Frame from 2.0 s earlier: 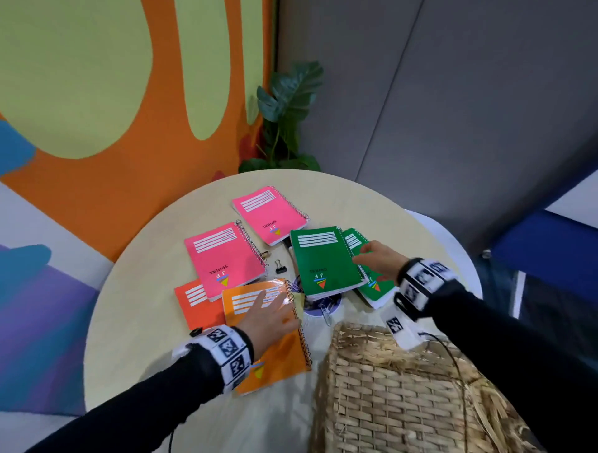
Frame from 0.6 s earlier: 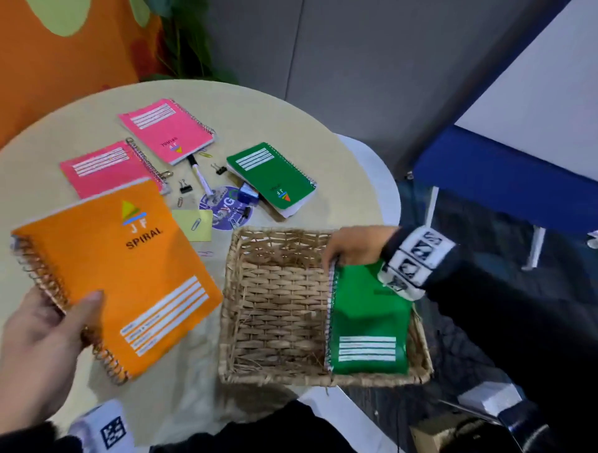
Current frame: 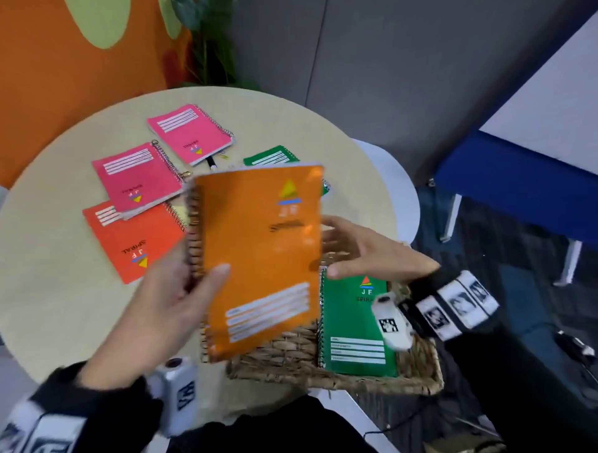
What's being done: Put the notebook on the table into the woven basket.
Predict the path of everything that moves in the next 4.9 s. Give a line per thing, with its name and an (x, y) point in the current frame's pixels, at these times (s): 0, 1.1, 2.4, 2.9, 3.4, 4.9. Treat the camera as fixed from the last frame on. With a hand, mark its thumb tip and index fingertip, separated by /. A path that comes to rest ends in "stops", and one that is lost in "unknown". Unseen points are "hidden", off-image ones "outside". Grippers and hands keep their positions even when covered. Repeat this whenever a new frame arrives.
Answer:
orange spiral notebook: (259, 257) (337, 295) (306, 239) (306, 239) hidden hidden
pink spiral notebook: (137, 177) (137, 177) hidden hidden (293, 280) (368, 314)
pink spiral notebook: (190, 134) (190, 134) (210, 86) (376, 306) (356, 280) hidden
left hand: (242, 260)/(254, 242) (176, 196)/(147, 181) unknown
right hand: (325, 272)/(310, 227) (346, 301)/(359, 303) (242, 59)/(241, 58) (347, 232)/(327, 237) (274, 251)/(256, 273) (352, 213)/(361, 214)

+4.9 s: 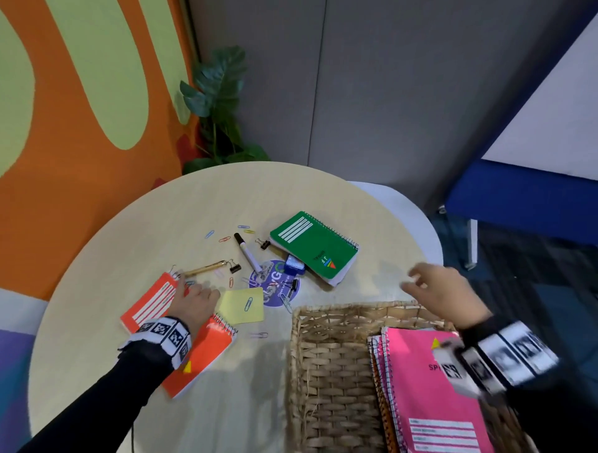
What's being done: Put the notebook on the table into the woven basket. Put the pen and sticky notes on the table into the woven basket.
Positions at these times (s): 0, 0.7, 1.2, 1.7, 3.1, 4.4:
red-orange spiral notebook: (179, 333) hidden hidden (271, 315) (441, 378) (443, 396)
green spiral notebook: (315, 247) (311, 248) (333, 211) (456, 408) hidden hidden
gold pen: (205, 269) (205, 269) (205, 269) (205, 269) (205, 269) (198, 240)
right hand: (401, 286)/(409, 283) (331, 263)/(351, 248) (368, 206)/(359, 196) (418, 338)/(392, 349) (438, 346)/(456, 347) (215, 242)/(210, 236)

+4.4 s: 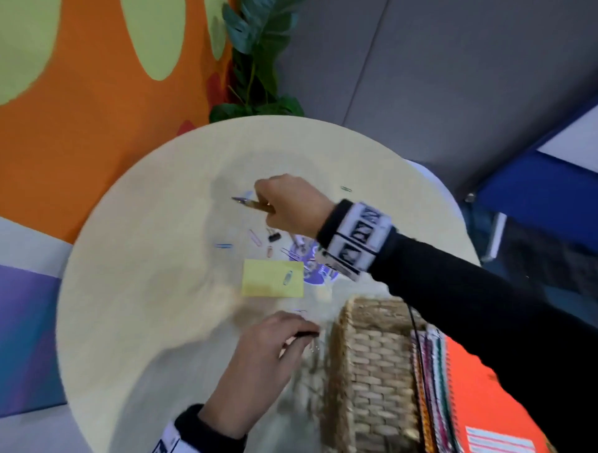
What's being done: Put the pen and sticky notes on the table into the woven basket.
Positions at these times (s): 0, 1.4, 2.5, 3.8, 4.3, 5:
gold pen: (256, 205) (403, 376) stops
white marker with black cap: (287, 222) (287, 222) (287, 209) (388, 381) (391, 376) (391, 376)
black binder clip: (306, 336) hidden (361, 343) stops
left hand: (311, 339)/(319, 337) (373, 374)/(363, 338) (213, 243)/(215, 240) (369, 326)/(382, 330) (377, 438)/(362, 413) (291, 262)/(292, 263)
right hand: (274, 210)/(267, 202) (487, 436)/(502, 442) (284, 212)/(292, 216) (387, 367)/(389, 365) (460, 370)/(469, 393) (437, 279)/(435, 281)

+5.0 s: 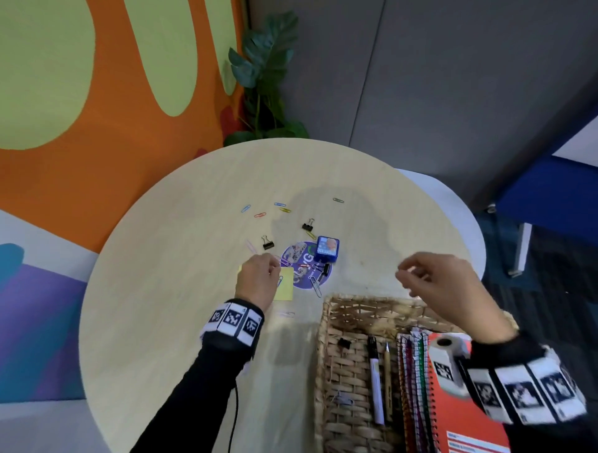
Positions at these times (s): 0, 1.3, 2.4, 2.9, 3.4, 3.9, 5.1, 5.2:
small blue box-shaped sharpener: (327, 248) (367, 312) (350, 328) stops
yellow sticky note pad: (281, 284) (281, 284) (281, 284) (281, 284) (271, 285) (257, 281) (356, 348) (375, 349)
large blue paper clip: (278, 282) (294, 266) hidden (343, 402) stops
left hand: (276, 266)/(278, 267) (289, 274)/(297, 274) (347, 433)/(340, 411) (252, 281)/(246, 260) (252, 293)/(248, 269) (242, 287)/(239, 282) (350, 378)/(364, 339) (371, 382)/(378, 337)
right hand: (397, 275)/(397, 278) (370, 317)/(363, 297) (421, 325)/(420, 319) (382, 273)/(378, 266) (280, 232)/(282, 229) (258, 241)/(264, 231) (403, 350)/(404, 336) (434, 350)/(435, 338)

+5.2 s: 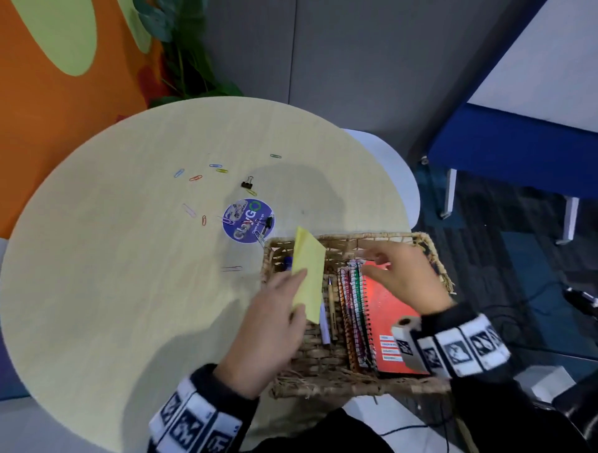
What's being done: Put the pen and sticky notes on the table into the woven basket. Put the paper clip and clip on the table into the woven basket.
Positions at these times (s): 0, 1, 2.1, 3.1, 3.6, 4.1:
yellow sticky note pad: (308, 274) (349, 303) (340, 295) stops
large purple paper clip: (232, 268) (232, 268) (224, 260) (255, 277) hidden hidden
pale pink paper clip: (226, 220) (226, 220) (224, 219) (296, 304) hidden hidden
left hand: (303, 298)/(307, 260) (362, 292)/(357, 296) (216, 262)/(219, 255) (249, 287)/(263, 285) (293, 340)/(290, 341) (304, 316)/(301, 318)
right hand: (361, 268)/(362, 258) (412, 299)/(410, 290) (225, 220)/(221, 204) (309, 316)/(308, 319) (321, 308)/(326, 304) (350, 314)/(353, 309)

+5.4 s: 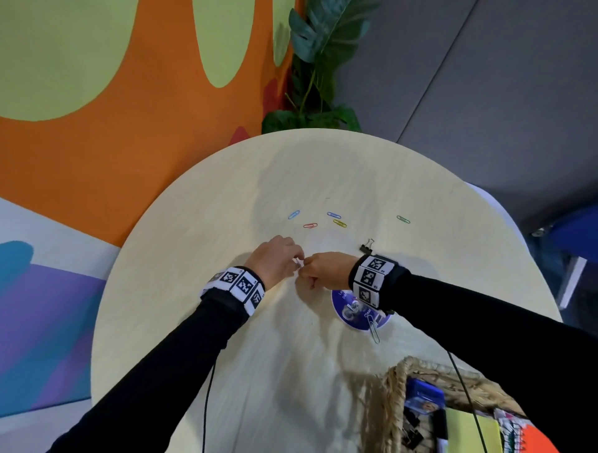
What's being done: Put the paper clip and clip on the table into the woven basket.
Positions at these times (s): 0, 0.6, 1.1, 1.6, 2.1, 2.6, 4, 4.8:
large lilac paper clip: (298, 262) (301, 268) (373, 320) hidden hidden hidden hidden hidden
red paper clip: (306, 276) (447, 378) hidden hidden hidden hidden hidden hidden
light blue paper clip: (293, 214) (293, 214) (293, 214) (293, 214) (293, 214) (293, 214) hidden outside
red paper clip: (310, 225) (310, 225) (310, 225) (310, 225) (310, 225) (310, 225) (493, 438) hidden
left hand: (296, 267)/(299, 260) (297, 271)/(294, 262) (366, 319)/(367, 317) outside outside (291, 271)/(297, 259) (299, 215)/(287, 218) outside
right hand: (314, 283)/(314, 282) (453, 387)/(457, 383) outside outside outside (433, 293)/(428, 294) (493, 450)/(496, 449) outside

